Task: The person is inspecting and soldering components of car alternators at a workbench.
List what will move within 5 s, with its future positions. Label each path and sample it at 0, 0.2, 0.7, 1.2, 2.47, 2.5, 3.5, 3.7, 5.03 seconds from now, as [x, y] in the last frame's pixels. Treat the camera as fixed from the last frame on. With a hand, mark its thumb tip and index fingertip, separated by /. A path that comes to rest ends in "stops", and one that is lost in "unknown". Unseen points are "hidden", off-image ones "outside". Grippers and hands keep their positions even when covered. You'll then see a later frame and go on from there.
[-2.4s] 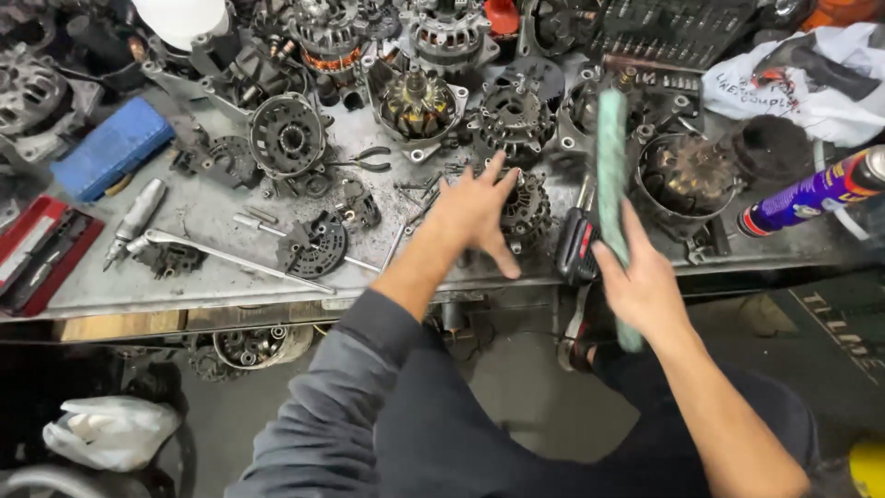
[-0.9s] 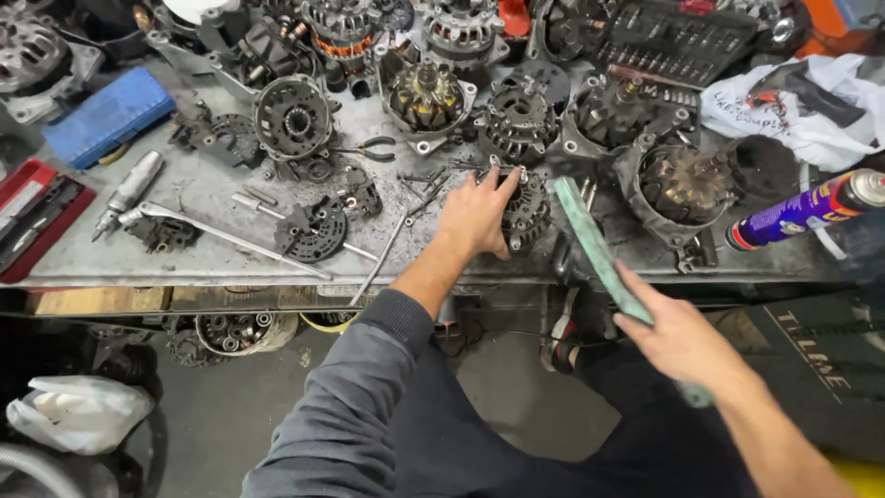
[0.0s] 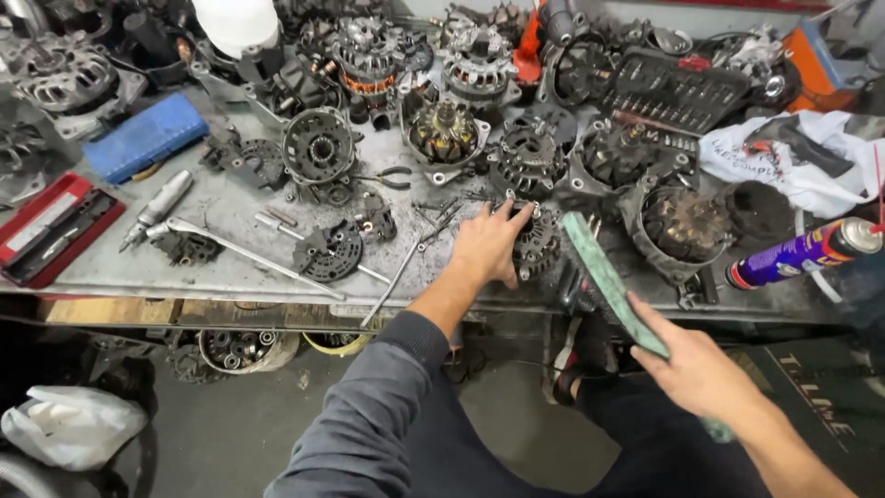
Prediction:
green wire brush: [633, 325] [614, 258] [623, 269] [263, 197] [235, 198] stops
black soldering gun: [577, 282] [577, 282] [577, 282] [577, 282] [577, 282] [577, 282] [687, 395] [677, 394] [669, 387]
black-handled screwdriver: hidden hidden hidden [444, 264] [472, 258] [473, 258] [509, 241] [503, 239] [499, 296]
left hand: [506, 290]/[531, 203] [506, 291]/[530, 204] [524, 267]/[525, 214] [293, 264]/[287, 257] [474, 272]/[453, 273] [473, 272]/[452, 273] [537, 278]/[490, 247] [514, 289]/[487, 235] [501, 318]/[485, 321]
right hand: [641, 355]/[630, 290] [614, 297]/[621, 239] [602, 317]/[630, 265] [465, 283]/[466, 229] [611, 320]/[617, 281] [612, 320]/[619, 281] [633, 426]/[636, 387] [630, 430]/[636, 381] [629, 434]/[631, 375]

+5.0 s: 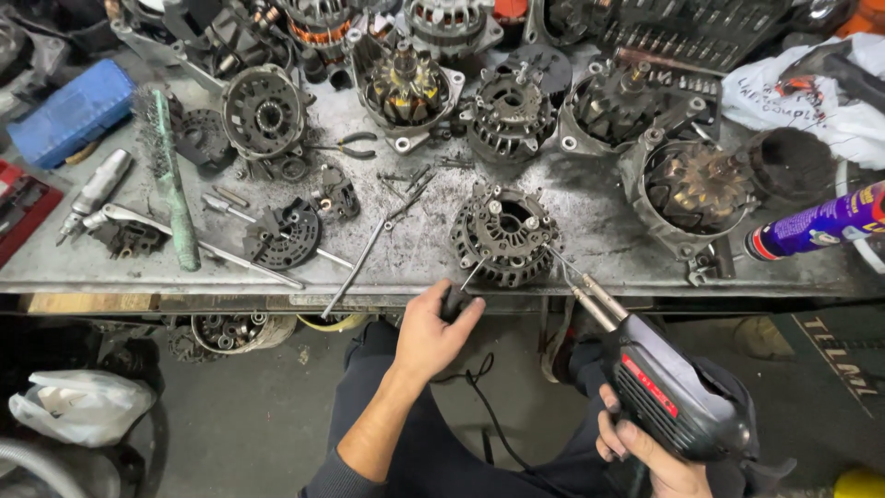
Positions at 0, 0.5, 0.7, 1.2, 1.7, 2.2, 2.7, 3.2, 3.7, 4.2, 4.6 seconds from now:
black soldering gun: [666, 387] [663, 352] [662, 340] [659, 313] [667, 314] [657, 316] [660, 319] [648, 338] [670, 324] [640, 341] [661, 334]
black-handled screwdriver: [458, 293] [494, 243] [485, 244] [478, 217] [480, 219] [513, 250] [509, 244] [512, 243] [465, 203] [442, 183] [449, 187]
alternator rear housing with rectifier: [505, 237] [505, 237] [517, 224] [508, 204] [512, 197] [505, 197] stops
left hand: [476, 306]/[458, 310] [503, 260]/[476, 250] [509, 279]/[467, 233] [493, 261]/[459, 182] [489, 241]/[466, 224] [507, 260]/[497, 247] [508, 264]/[497, 236] [513, 268]/[500, 235] [492, 243]/[461, 219] [476, 235]/[454, 190] [466, 235]/[458, 184]

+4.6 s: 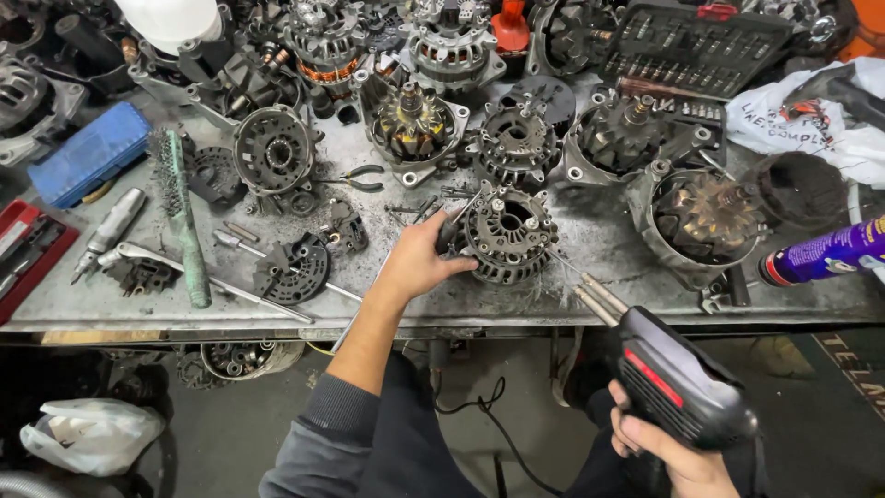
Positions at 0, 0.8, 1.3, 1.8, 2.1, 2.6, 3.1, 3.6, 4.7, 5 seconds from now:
black soldering gun: [672, 376] [660, 376] [657, 390] [661, 391] [664, 391] [673, 385] [671, 391] [657, 401] [659, 386] [658, 384]
black-handled screwdriver: [451, 228] [451, 234] [435, 240] [483, 307] [495, 301] [497, 301] [494, 302] [495, 302] [504, 302] [502, 293]
alternator rear housing with rectifier: [505, 232] [501, 239] [491, 248] stops
left hand: [470, 270]/[461, 218] [460, 273]/[453, 241] [446, 282]/[438, 235] [486, 325]/[478, 311] [498, 322]/[484, 316] [503, 316]/[485, 317] [504, 315]/[487, 327] [502, 312]/[485, 325] [513, 312]/[502, 323] [496, 311]/[483, 309]
right hand: [629, 435]/[634, 365] [615, 430]/[621, 364] [620, 451]/[621, 379] [619, 448]/[621, 380] [623, 450]/[622, 380] [636, 447]/[629, 375] [630, 452]/[627, 381] [615, 455]/[616, 397] [620, 443]/[622, 385] [619, 441]/[622, 380]

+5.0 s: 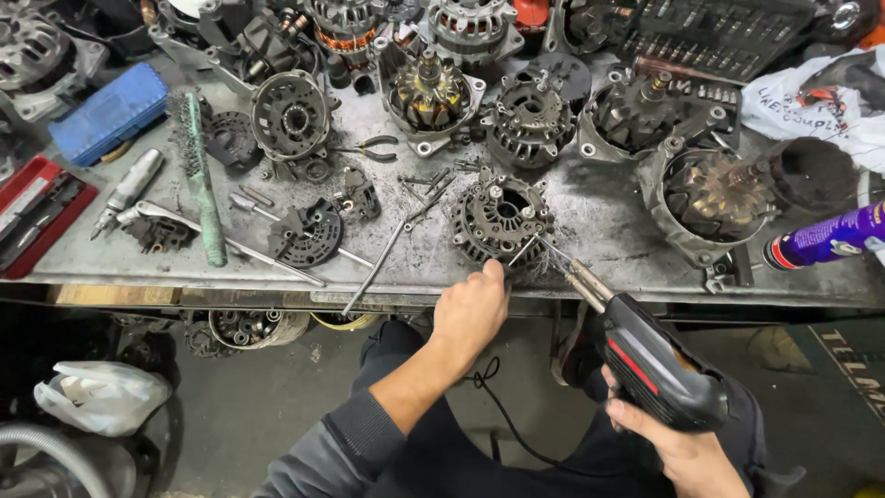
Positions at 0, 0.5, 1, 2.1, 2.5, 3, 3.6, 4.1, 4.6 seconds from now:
left hand: [498, 285]/[485, 282] [488, 267]/[487, 261] [503, 281]/[488, 272] [500, 275]/[473, 279] [504, 276]/[477, 280] [512, 282]/[489, 290] [488, 273]/[486, 254] [478, 282]/[461, 199] [465, 261]/[453, 207]
right hand: [613, 412]/[620, 355] [615, 411]/[621, 354] [618, 413]/[621, 361] [617, 412]/[621, 354] [626, 414]/[626, 352] [599, 424]/[608, 369] [606, 425]/[613, 373] [607, 424]/[617, 364] [607, 423]/[617, 361]

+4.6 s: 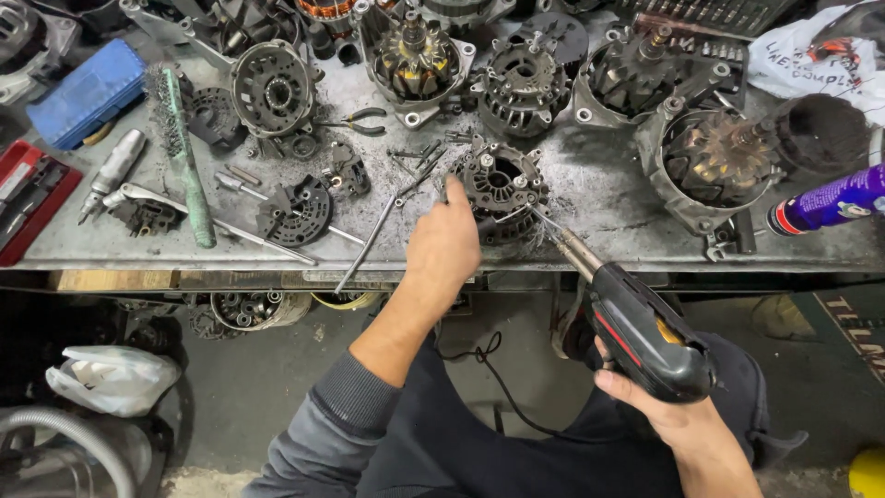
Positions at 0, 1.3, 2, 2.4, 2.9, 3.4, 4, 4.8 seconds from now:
black soldering gun: [643, 329] [669, 314] [684, 300] [674, 303] stops
black-handled screwdriver: [487, 224] [478, 233] [473, 223] [481, 219] [486, 214] [501, 230] [498, 240] [485, 223]
left hand: [456, 232]/[443, 177] [471, 251]/[459, 223] [475, 235]/[467, 224] [483, 233]/[471, 215] [484, 226]/[474, 215] [501, 245]/[487, 241] [511, 243]/[491, 257] [464, 243]/[447, 158]
right hand: [601, 387]/[610, 326] [631, 373]/[633, 310] [653, 360]/[641, 298] [634, 365]/[629, 301] [632, 362]/[630, 303] [631, 364]/[629, 306] [634, 366]/[633, 311] [634, 363]/[626, 312]

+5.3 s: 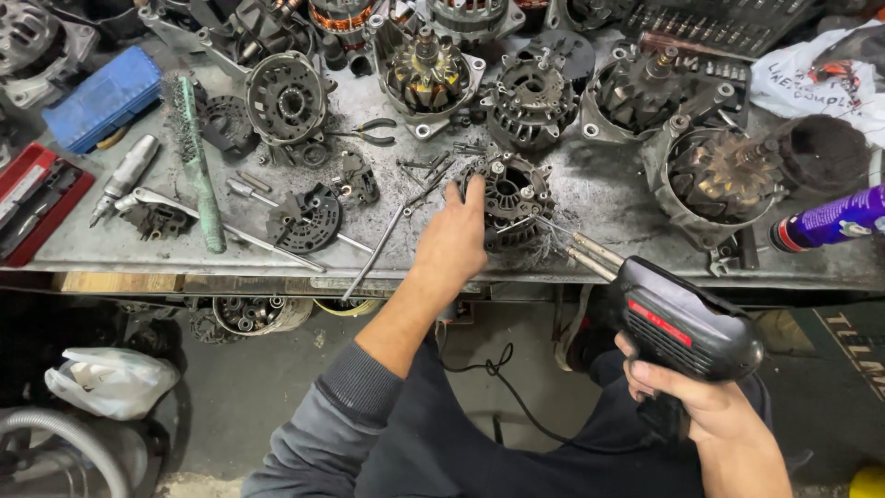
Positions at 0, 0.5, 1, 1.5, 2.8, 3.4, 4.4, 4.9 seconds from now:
left hand: [461, 248]/[473, 178] [503, 261]/[462, 195] [467, 246]/[450, 189] [462, 236]/[450, 171] [504, 254]/[462, 197] [483, 239]/[442, 205] [477, 252]/[450, 176] [459, 228]/[459, 165]

